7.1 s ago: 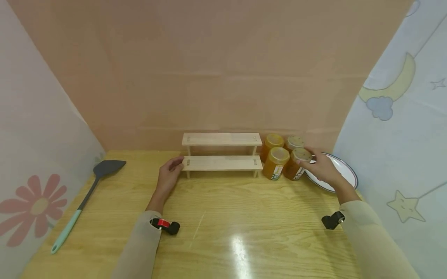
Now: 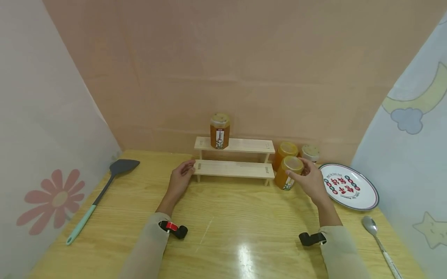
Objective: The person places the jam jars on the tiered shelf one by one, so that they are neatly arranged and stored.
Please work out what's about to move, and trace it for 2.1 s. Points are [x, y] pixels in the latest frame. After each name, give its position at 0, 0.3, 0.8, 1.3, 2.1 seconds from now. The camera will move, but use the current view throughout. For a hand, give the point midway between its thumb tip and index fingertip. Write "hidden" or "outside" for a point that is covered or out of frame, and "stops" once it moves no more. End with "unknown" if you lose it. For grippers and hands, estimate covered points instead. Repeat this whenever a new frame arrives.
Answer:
golden yellow jam jar: [288, 173] [289, 173] [289, 175] [295, 169] [282, 151]
right hand: [298, 164] [298, 165] [297, 166] [302, 159] [291, 136]

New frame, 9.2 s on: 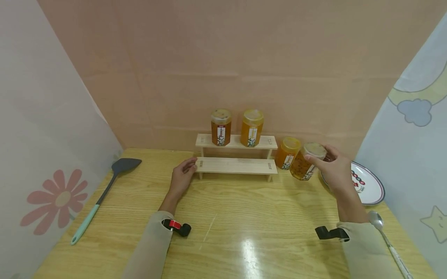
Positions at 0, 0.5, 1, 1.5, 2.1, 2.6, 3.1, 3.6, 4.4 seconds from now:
dark amber jam jar: [307, 161] [285, 160] [264, 160] [245, 160] [232, 158] [232, 158] [226, 156] [222, 154] [221, 154]
right hand: [318, 150] [294, 148] [269, 148] [249, 149] [234, 147] [241, 149] [234, 149] [230, 147] [229, 146]

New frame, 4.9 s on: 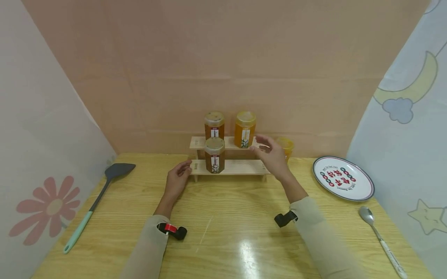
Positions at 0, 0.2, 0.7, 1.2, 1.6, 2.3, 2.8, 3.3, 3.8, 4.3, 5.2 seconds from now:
golden yellow jam jar: [283, 150] [283, 150] [283, 150] [280, 153] [280, 152] [284, 153] [286, 153] [279, 154] [261, 158] [250, 158] [248, 156]
right hand: [258, 142] [276, 140] [295, 141] [291, 145] [290, 146] [293, 146] [295, 145] [287, 147] [267, 152] [256, 152] [257, 151]

